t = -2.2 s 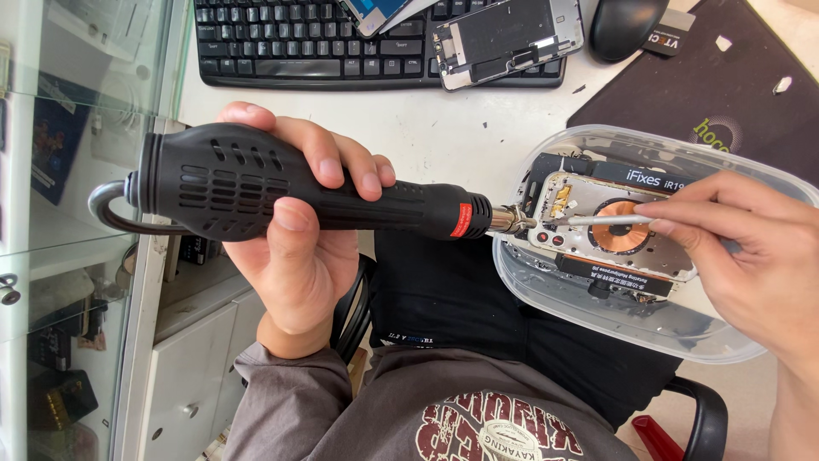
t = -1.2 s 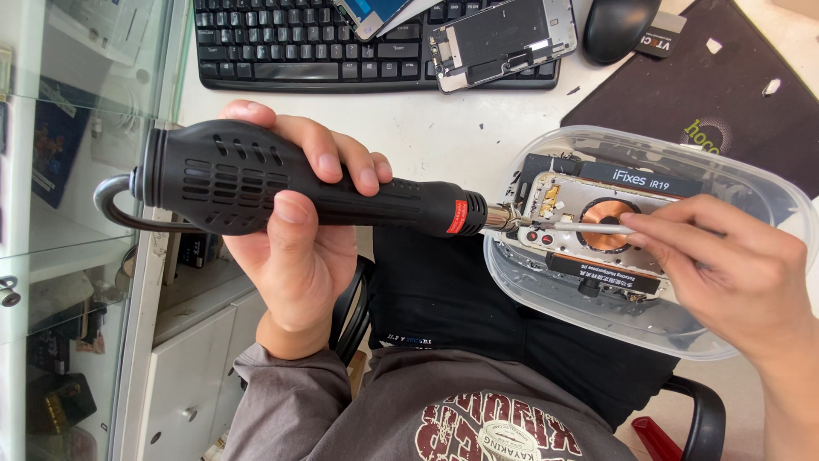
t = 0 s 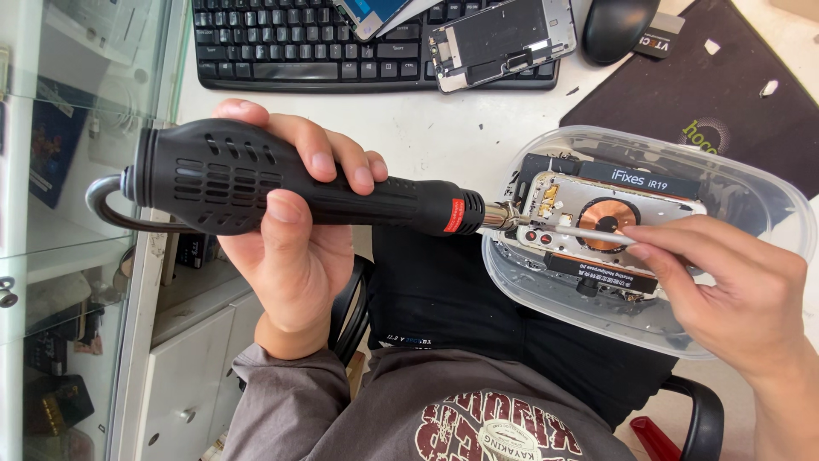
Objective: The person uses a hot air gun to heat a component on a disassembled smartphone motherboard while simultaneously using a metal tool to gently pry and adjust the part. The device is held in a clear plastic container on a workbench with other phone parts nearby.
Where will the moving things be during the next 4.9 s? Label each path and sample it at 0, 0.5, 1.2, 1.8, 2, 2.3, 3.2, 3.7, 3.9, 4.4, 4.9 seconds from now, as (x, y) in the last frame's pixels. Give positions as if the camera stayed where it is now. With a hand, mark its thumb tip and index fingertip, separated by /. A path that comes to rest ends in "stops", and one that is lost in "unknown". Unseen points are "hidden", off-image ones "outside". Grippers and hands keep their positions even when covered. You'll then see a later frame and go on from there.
right hand: (645, 249)/(641, 227) (643, 250)/(638, 228) (635, 250)/(626, 233) (633, 249)/(629, 242) (629, 261)/(629, 245) (637, 246)/(627, 232) (636, 245)/(627, 235) (645, 262)/(645, 251) (637, 260)/(637, 245) (645, 255)/(637, 240) (632, 254)/(629, 240)

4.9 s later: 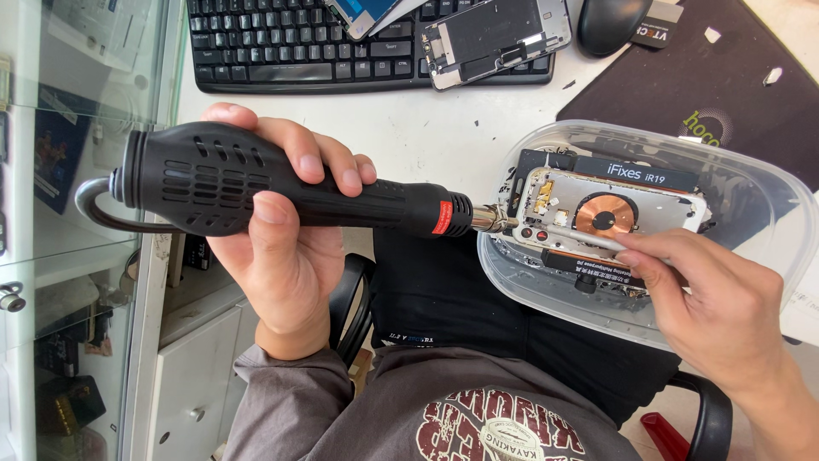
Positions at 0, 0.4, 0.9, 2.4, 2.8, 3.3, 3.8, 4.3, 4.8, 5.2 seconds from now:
black hot air gun: (299, 192) (296, 192) (296, 195) (312, 203) (307, 202) (311, 202) (310, 201) (317, 201) (313, 198) (310, 197)
silver metal pry tool: (609, 243) (616, 237) (617, 224) (602, 204) (604, 212) (602, 219) (604, 202) (566, 174) (607, 211) (608, 239)
left hand: (272, 200)/(250, 128) (270, 199)/(249, 127) (271, 204)/(254, 138) (294, 214)/(271, 140) (286, 210)/(264, 136) (286, 210)/(267, 138) (287, 209)/(267, 136) (290, 210)/(269, 137) (281, 205)/(265, 137) (278, 205)/(259, 132)
right hand: (633, 252)/(631, 237) (652, 248)/(647, 232) (652, 230)/(638, 214) (629, 201)/(613, 191) (650, 218)/(614, 197) (618, 221)/(609, 208) (638, 199)/(614, 187) (584, 169)/(564, 162) (624, 212)/(616, 196) (624, 248)/(627, 229)

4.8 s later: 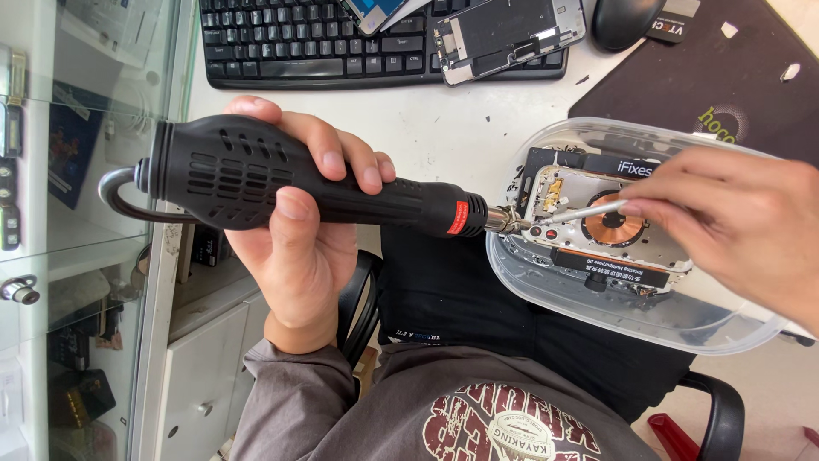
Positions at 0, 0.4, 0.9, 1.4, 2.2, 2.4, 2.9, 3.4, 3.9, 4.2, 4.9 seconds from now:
silver metal pry tool: (614, 206) (615, 234) (612, 232) (612, 237) (609, 248) (607, 246) (611, 241) (609, 232) (607, 228) (618, 225) (618, 220)
right hand: (631, 207)/(624, 191) (631, 243)/(634, 224) (633, 247)/(634, 228) (628, 249)/(632, 232) (619, 255)/(622, 236) (617, 257)/(616, 237) (635, 248)/(637, 230) (631, 240)/(629, 222) (626, 236)/(619, 223) (644, 222)/(634, 208) (636, 233)/(613, 209)

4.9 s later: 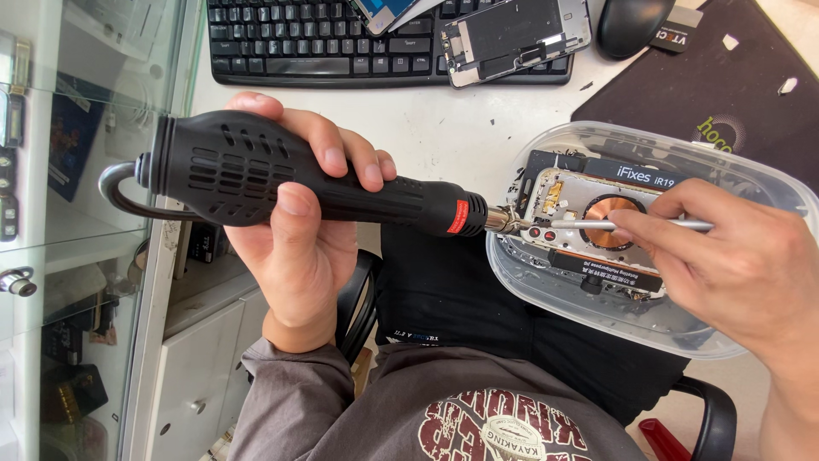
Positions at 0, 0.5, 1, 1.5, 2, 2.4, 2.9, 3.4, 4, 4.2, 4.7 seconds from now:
silver metal pry tool: (619, 224) (606, 241) (600, 242) (599, 242) (598, 248) (588, 255) (577, 262) (620, 258) (628, 162) (610, 154) (596, 156)
left hand: (295, 191)/(278, 123) (297, 191)/(275, 122) (314, 192)/(278, 125) unknown
right hand: (636, 237)/(615, 213) (609, 248)/(603, 228) (607, 248)/(610, 229) (613, 259)/(597, 235) (615, 261)/(595, 235) (596, 269)/(593, 246) (581, 279)/(587, 257) (626, 272)/(631, 252) (630, 150)/(681, 65) (606, 147)/(641, 69) (592, 147)/(615, 75)

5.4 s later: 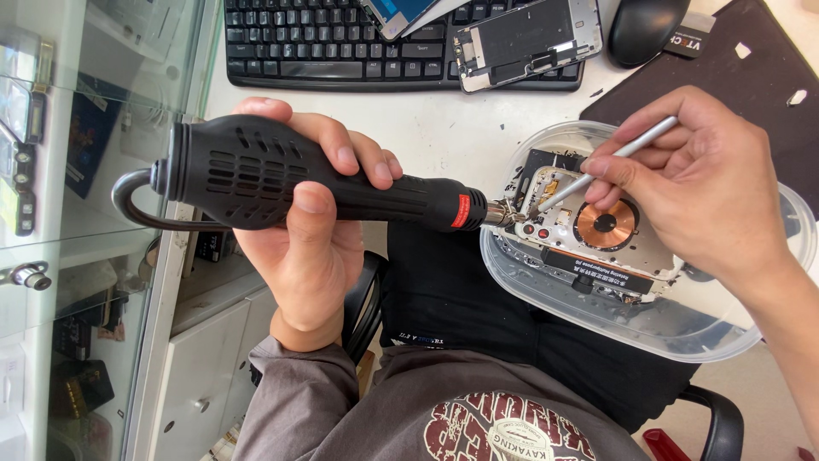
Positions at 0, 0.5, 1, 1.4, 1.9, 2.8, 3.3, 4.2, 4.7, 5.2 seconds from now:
black hot air gun: (334, 187) (334, 186) (332, 186) (332, 188) (333, 187) (356, 180) (353, 178) (331, 194) (371, 210) (386, 202)
silver metal pry tool: (603, 169) (600, 172) (604, 172) (596, 164) (578, 165) (749, 282) (691, 270) (606, 301) (675, 242) (728, 297)
left hand: (314, 190)/(285, 125) (310, 190)/(284, 125) (310, 191)/(283, 124) (306, 189)/(283, 125) (308, 188)/(284, 122) (338, 188)/(310, 129) (329, 185)/(303, 128) (297, 209)/(270, 137) (262, 248)/(253, 166) (312, 229)/(287, 150)
right hand: (600, 157)/(619, 135) (598, 160)/(614, 149) (600, 165)/(614, 153) (596, 150)/(609, 140) (578, 155)/(580, 129) (758, 281)/(793, 272) (702, 261)/(724, 254) (606, 313)/(620, 305) (675, 276)/(684, 266) (731, 289)/(749, 281)

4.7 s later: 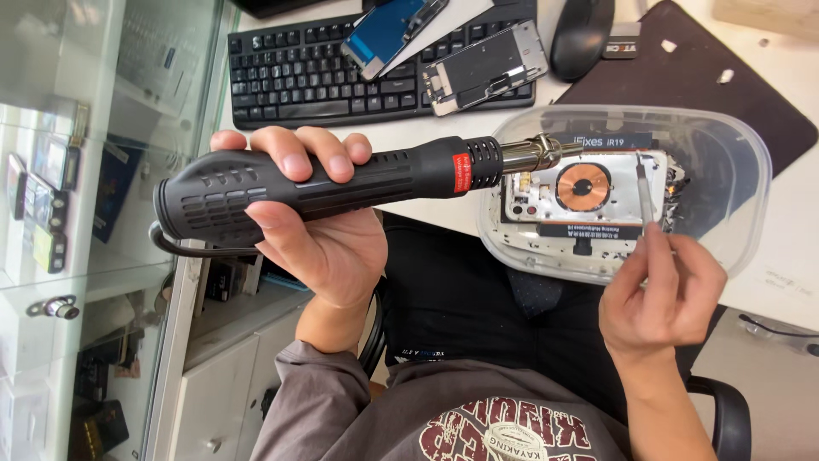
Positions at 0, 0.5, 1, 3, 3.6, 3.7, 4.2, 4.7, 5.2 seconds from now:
black hot air gun: (346, 183) (357, 174) (332, 158) (286, 151) (274, 154) (275, 150) (286, 149) (316, 155) (342, 152)
silver metal pry tool: (646, 205) (701, 250) (623, 194) hidden (574, 149) (570, 147) outside (775, 122) (665, 213)
left hand: (251, 215)/(244, 153) (290, 194)/(270, 136) (282, 178)/(252, 117) (213, 176)/(205, 132) (199, 180)/(193, 136) (201, 176)/(194, 132) (204, 166)/(199, 123) (255, 173)/(236, 124) (299, 175)/(263, 115)
right hand: (652, 238)/(656, 225) (703, 243)/(718, 232) (639, 200)/(647, 182) (813, 206)/(808, 168) (583, 159)/(569, 132) (586, 153)/(570, 131) outside (814, 180)/(813, 175) (670, 218)/(694, 204)

